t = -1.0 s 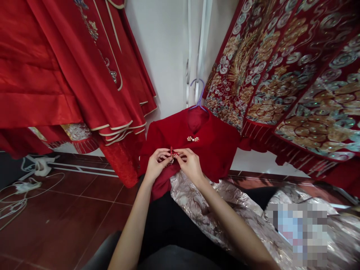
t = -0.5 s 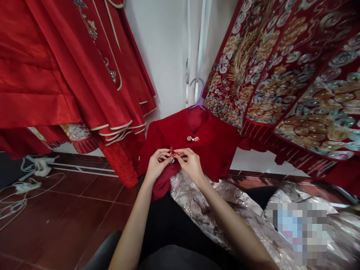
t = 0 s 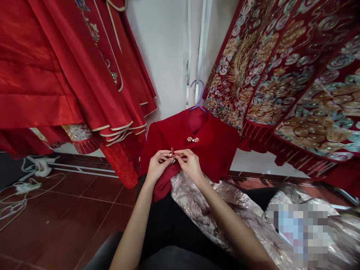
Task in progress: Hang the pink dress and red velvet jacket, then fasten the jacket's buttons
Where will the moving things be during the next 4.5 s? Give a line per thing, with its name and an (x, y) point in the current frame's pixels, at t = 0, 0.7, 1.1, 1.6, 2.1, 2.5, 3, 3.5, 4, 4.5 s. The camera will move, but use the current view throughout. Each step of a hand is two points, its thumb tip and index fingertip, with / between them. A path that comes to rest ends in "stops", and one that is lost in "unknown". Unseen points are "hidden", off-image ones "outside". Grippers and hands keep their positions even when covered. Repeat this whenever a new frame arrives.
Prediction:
pink brocade dress: (219, 209) (219, 209) (219, 209) (219, 209) (219, 209) (216, 208) (220, 208) (221, 207) (225, 218) (225, 218)
left hand: (174, 159)/(171, 153) (174, 158)/(173, 154) (173, 158)/(173, 156) (172, 165)/(172, 161) (185, 179)/(187, 174) (184, 182)/(186, 180) (203, 160)/(198, 157) (214, 164)/(212, 160) (194, 160)/(193, 167) (190, 168)/(186, 166)
right hand: (178, 156)/(175, 153) (177, 155)/(175, 152) (178, 155)/(174, 152) (198, 170)/(196, 172) (207, 165)/(205, 158) (204, 174)/(202, 172) (209, 172)/(209, 160) (211, 176)/(212, 154) (218, 171)/(210, 158) (191, 179)/(193, 168)

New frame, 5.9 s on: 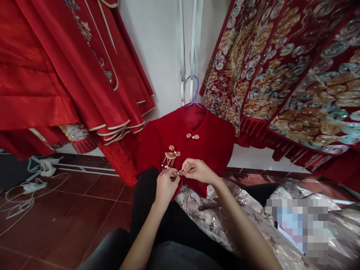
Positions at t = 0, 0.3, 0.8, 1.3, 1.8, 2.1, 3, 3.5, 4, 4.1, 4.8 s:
left hand: (178, 176)/(180, 173) (180, 175)/(179, 171) (179, 175)/(179, 172) (180, 177)/(178, 172) (179, 177)/(180, 176) (181, 177)/(181, 177) (176, 150)/(177, 150) (170, 148)/(175, 151) (175, 149)/(178, 150) (180, 145)/(184, 148) (196, 142)/(196, 140)
right hand: (184, 176)/(183, 172) (183, 174)/(181, 170) (181, 172)/(180, 170) (195, 163)/(193, 161) (184, 178)/(185, 174) (184, 177)/(186, 174) (193, 182)/(193, 177) (191, 182)/(191, 177) (192, 182)/(192, 177) (194, 183)/(194, 178) (217, 177)/(214, 174)

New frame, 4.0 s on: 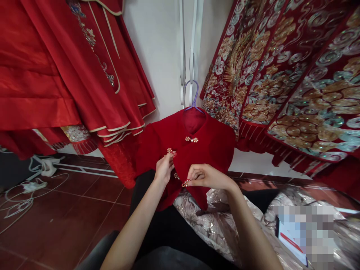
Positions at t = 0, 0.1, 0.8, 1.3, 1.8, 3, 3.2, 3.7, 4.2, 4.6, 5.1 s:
red velvet jacket: (187, 151) (187, 151) (186, 153) (186, 153) (186, 154) (186, 156) (184, 156) (184, 161) (186, 132) (186, 129) (190, 132)
pink brocade dress: (218, 221) (218, 221) (218, 221) (218, 221) (218, 221) (218, 221) (218, 221) (218, 221) (218, 221) (218, 221) (201, 195)
left hand: (174, 152)/(177, 154) (178, 148)/(183, 151) (195, 146)/(194, 144) (195, 143)/(195, 143) (193, 138)/(193, 140) (187, 138)/(190, 138) (187, 138)/(190, 139) (191, 139)/(190, 136) (167, 132)/(168, 131) (162, 131)/(158, 128) (158, 126)/(155, 124)
right hand: (189, 186)/(190, 181) (191, 187)/(192, 182) (215, 182)/(211, 179) (209, 150)/(207, 144) (215, 152)/(212, 147) (189, 119)/(192, 124) (190, 122)/(190, 123) (194, 122)/(191, 121) (204, 136)/(220, 128) (214, 129)/(226, 125) unknown

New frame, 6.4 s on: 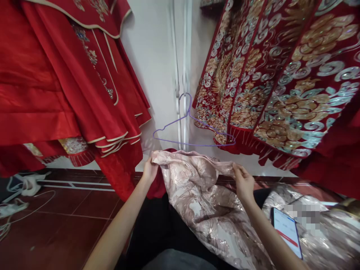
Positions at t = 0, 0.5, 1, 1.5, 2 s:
left hand: (154, 153)/(157, 152) (162, 135)/(165, 135) (164, 137)/(166, 137) (151, 143)/(151, 143) (149, 146)/(149, 144)
right hand: (233, 165)/(233, 165) (250, 149)/(249, 151) (235, 135)/(233, 139) (217, 128)/(215, 129) (217, 128)/(215, 129)

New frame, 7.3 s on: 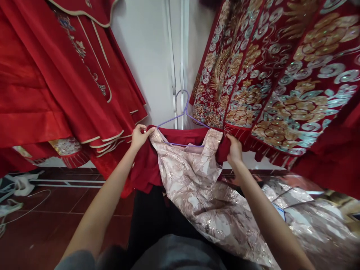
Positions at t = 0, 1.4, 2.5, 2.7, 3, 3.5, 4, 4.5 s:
red velvet jacket: (181, 138) (184, 150) (186, 149) stops
left hand: (153, 128)/(146, 129) (180, 147)/(180, 140) (180, 147)/(179, 146) (180, 148)/(181, 146) (179, 148)/(181, 146) (183, 148)/(182, 148) (184, 148)/(183, 149) (185, 149)/(187, 147)
right hand: (229, 134)/(226, 135) (177, 164)/(173, 169) (187, 150)/(187, 147) (187, 147)/(187, 145) (186, 145)/(187, 143) (186, 145)/(187, 143) (185, 146)/(188, 143) (185, 147)/(190, 141)

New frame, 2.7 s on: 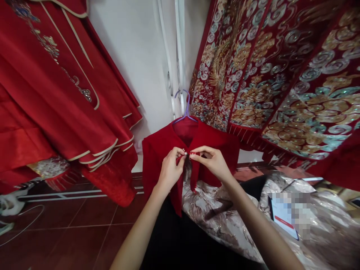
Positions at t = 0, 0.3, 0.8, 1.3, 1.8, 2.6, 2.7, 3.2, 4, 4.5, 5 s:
red velvet jacket: (188, 150) (188, 153) (188, 153) (188, 153) (188, 151) (186, 157) stops
pink brocade dress: (219, 210) (219, 210) (219, 210) (219, 210) (219, 210) (219, 210) (219, 210) (229, 218) (224, 226) stops
left hand: (185, 157)/(185, 155) (184, 157)/(185, 155) (188, 157)/(187, 156) (189, 157)/(188, 158) (190, 157)/(192, 156) (195, 169)/(195, 162) (202, 179)/(198, 167) (240, 242)/(242, 218) outside/(240, 246) (178, 194)/(176, 188) (167, 167)/(164, 164)
right hand: (193, 157)/(192, 153) (191, 155)/(191, 151) (192, 154)/(191, 150) (191, 155)/(192, 150) (190, 156)/(194, 148) (203, 181)/(204, 171) (208, 179)/(208, 170) (234, 202)/(233, 189) (235, 202)/(232, 196) (209, 176)/(210, 166) (207, 179)/(210, 174)

